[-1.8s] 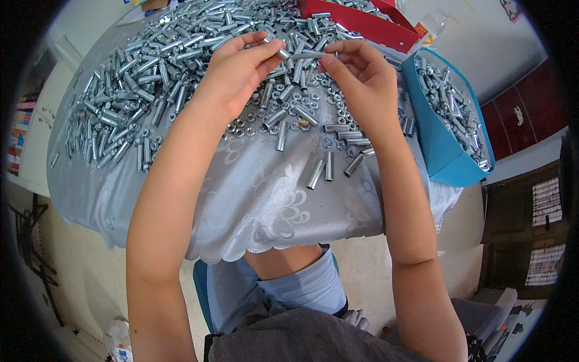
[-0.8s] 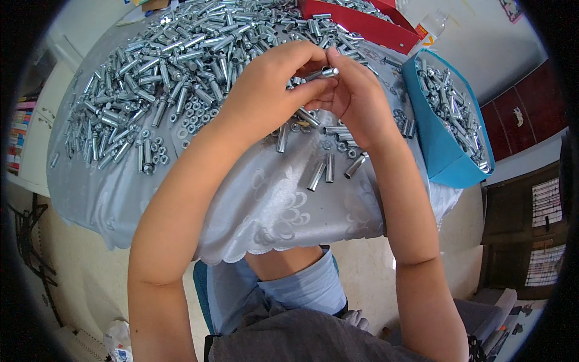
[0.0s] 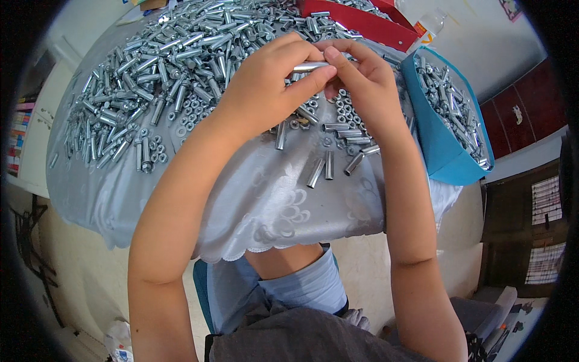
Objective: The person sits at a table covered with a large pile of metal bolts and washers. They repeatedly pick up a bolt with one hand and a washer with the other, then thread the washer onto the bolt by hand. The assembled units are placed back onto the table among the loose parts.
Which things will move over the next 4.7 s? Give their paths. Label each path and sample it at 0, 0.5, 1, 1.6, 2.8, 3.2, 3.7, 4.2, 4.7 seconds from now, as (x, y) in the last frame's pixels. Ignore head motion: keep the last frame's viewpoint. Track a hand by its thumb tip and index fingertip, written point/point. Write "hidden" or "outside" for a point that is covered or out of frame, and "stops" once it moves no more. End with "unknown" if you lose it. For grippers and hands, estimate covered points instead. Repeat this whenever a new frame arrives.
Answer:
silver threaded bolt: (296, 67) (293, 61) (290, 56) (292, 56) (301, 68) stops
left hand: (329, 75)/(319, 65) (283, 34)/(287, 51) (292, 46)/(293, 64) (294, 46)/(296, 64) (302, 60)/(299, 77) (301, 57)/(297, 75) (301, 54)/(300, 74) (310, 56)/(306, 74) (307, 57)/(307, 75)
right hand: (331, 50)/(318, 52) (326, 86)/(324, 75) (318, 90)/(317, 77) (318, 91)/(318, 74) (320, 76)/(324, 73) (323, 65)/(317, 73) (317, 67)/(316, 69) (316, 68)/(313, 64) (322, 90)/(322, 81)

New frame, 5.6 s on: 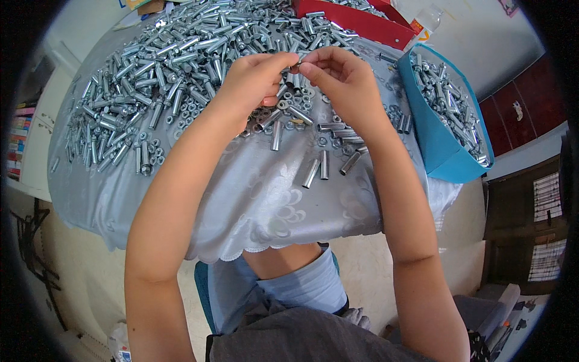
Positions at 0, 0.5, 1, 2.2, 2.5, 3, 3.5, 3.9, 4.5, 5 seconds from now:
flat metal washer: hidden (300, 71) hidden hidden hidden hidden (300, 72) (299, 69) (287, 80) (279, 69)
thin lock washer: (299, 64) (304, 66) hidden hidden hidden hidden hidden hidden (290, 80) (283, 69)
silver hex nut: hidden hidden hidden hidden (314, 80) (314, 73) (311, 68) (310, 67) (295, 81) (289, 70)
right hand: (304, 68)/(302, 65) (310, 65)/(305, 63) (302, 66)/(302, 60) (316, 80)/(317, 76) (317, 82)/(314, 76) (317, 75)/(312, 70) (316, 70)/(311, 63) (317, 66)/(309, 60) (300, 83)/(291, 70) (293, 87)/(288, 64)

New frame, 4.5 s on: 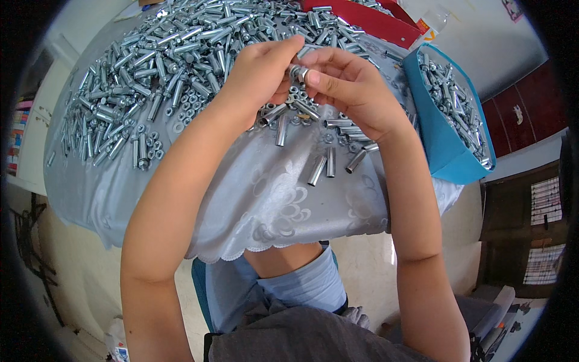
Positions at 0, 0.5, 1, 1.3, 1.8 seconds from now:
silver threaded bolt: (293, 71) (284, 62) (283, 65) stops
flat metal washer: (295, 73) (287, 63) (287, 66) stops
thin lock washer: (299, 74) (291, 63) (290, 66) stops
silver hex nut: (305, 75) (298, 64) (294, 67) stops
left hand: (300, 40)/(297, 63) (282, 38)/(287, 55) (285, 43)/(282, 59) stops
right hand: (310, 77)/(300, 63) (302, 81)/(297, 57) (303, 85)/(311, 57) (308, 85)/(310, 62) (305, 85)/(308, 60)

